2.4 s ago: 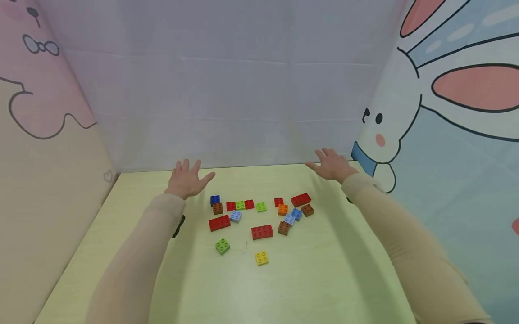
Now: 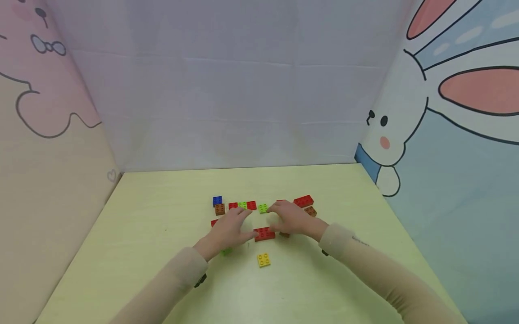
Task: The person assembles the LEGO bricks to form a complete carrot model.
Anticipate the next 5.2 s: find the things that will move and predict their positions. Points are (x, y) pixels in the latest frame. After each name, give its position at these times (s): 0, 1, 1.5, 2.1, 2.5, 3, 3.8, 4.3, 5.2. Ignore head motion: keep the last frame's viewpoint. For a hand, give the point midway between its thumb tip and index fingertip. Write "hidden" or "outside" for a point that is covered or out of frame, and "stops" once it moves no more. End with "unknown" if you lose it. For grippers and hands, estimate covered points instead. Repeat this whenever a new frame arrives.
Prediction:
yellow square brick: (264, 260) (264, 258) (263, 255) (260, 246) (261, 243) (262, 242) hidden hidden hidden
left hand: (254, 224) (265, 256) (263, 256) (261, 248) (260, 239) stops
right hand: (267, 221) (263, 233) (263, 231) (264, 226) (267, 226) (265, 231) (262, 236) stops

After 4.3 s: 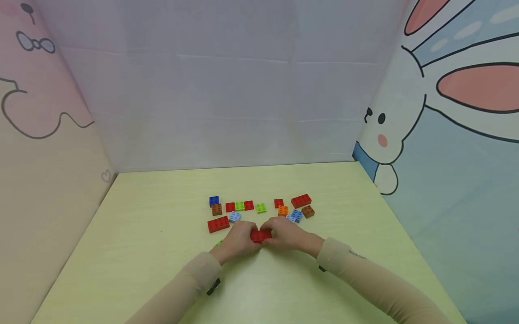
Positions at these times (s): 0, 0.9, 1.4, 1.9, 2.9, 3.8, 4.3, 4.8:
right hand: (260, 238) (260, 238) (260, 239) (260, 239) (258, 240) (258, 240) (260, 238) (278, 210)

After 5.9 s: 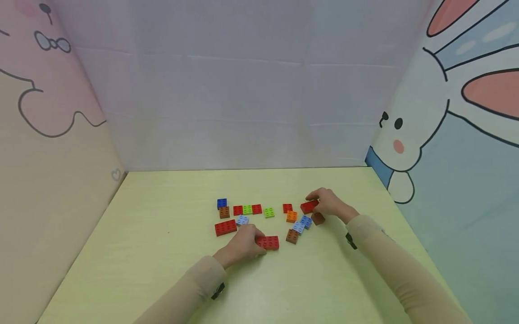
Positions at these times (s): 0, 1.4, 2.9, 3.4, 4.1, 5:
long red brick: (310, 206) (300, 208) (281, 233) (278, 236) stops
right hand: (308, 205) (296, 209) (277, 238) (272, 240) stops

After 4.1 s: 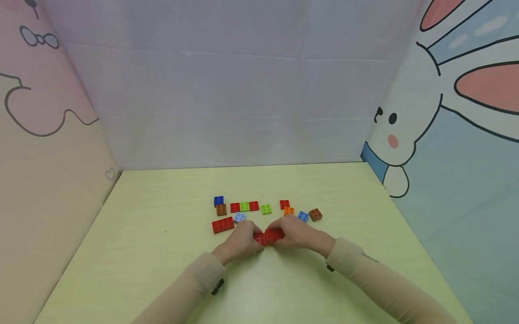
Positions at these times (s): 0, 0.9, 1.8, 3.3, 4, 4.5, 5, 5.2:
long red brick: (223, 225) (223, 225) (223, 225) (224, 223) (224, 222) (223, 222) (235, 221) (238, 224)
left hand: (263, 245) (263, 245) (263, 245) (229, 222) (228, 224) (228, 224) (239, 225) (243, 227)

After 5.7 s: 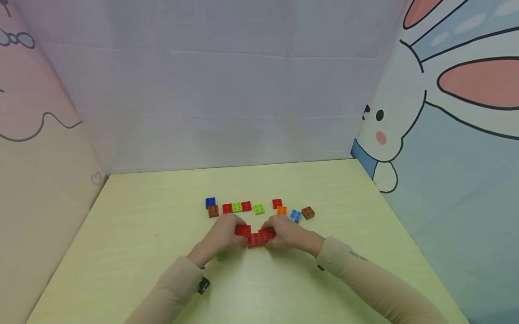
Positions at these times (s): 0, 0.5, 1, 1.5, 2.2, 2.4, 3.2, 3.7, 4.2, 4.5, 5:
long red brick: (242, 230) (247, 233) stops

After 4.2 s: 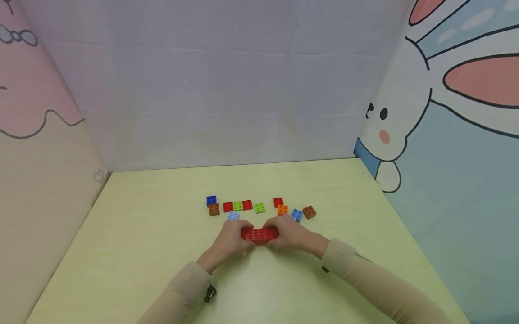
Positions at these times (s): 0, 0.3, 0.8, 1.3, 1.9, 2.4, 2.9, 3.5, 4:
right hand: (263, 239) (262, 239) (262, 238) (266, 236) (274, 232) (288, 218) (297, 213) (302, 212) (303, 214)

